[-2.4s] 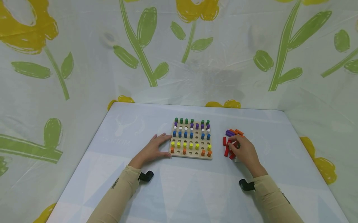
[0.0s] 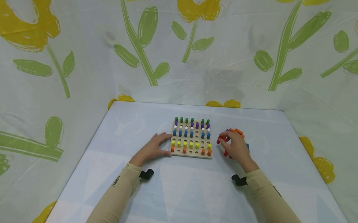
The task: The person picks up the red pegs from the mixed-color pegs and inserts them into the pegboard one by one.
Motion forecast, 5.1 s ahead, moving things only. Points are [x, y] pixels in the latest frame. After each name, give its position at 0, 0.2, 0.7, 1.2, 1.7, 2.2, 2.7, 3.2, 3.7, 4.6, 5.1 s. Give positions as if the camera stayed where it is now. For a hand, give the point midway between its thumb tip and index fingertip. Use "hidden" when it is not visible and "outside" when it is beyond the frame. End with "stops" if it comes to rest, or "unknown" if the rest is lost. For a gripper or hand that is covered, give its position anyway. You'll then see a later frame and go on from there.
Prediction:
red peg: [219, 140] [218, 139] [215, 139] [212, 139] [210, 139] [208, 139] [206, 138] [203, 139] [201, 138] [197, 138] [194, 137]
right hand: [219, 139] [218, 139] [214, 138] [212, 137] [210, 137] [208, 137] [206, 137] [203, 137] [200, 137] [195, 137] [193, 137]

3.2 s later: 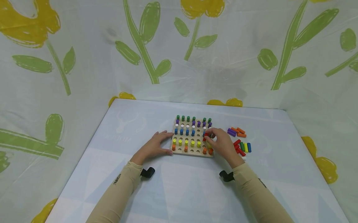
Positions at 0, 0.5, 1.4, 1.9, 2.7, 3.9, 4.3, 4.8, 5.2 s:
red peg: [205, 138] [202, 137] [198, 136] [196, 136] [192, 135] [187, 135] [186, 135] [185, 135] [182, 134]
right hand: [205, 136] [202, 136] [196, 136] [194, 136] [191, 135] [186, 135] [185, 135] [183, 135] [181, 134]

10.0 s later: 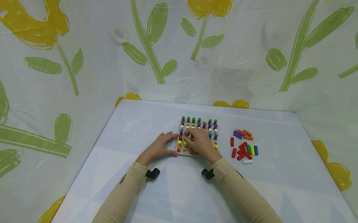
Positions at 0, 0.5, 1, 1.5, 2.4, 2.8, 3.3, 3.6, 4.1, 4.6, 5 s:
right hand: [182, 137] [184, 137] [187, 138] [188, 138] [193, 138] [194, 138] [197, 138] [198, 138] [200, 138] [203, 138] [205, 138]

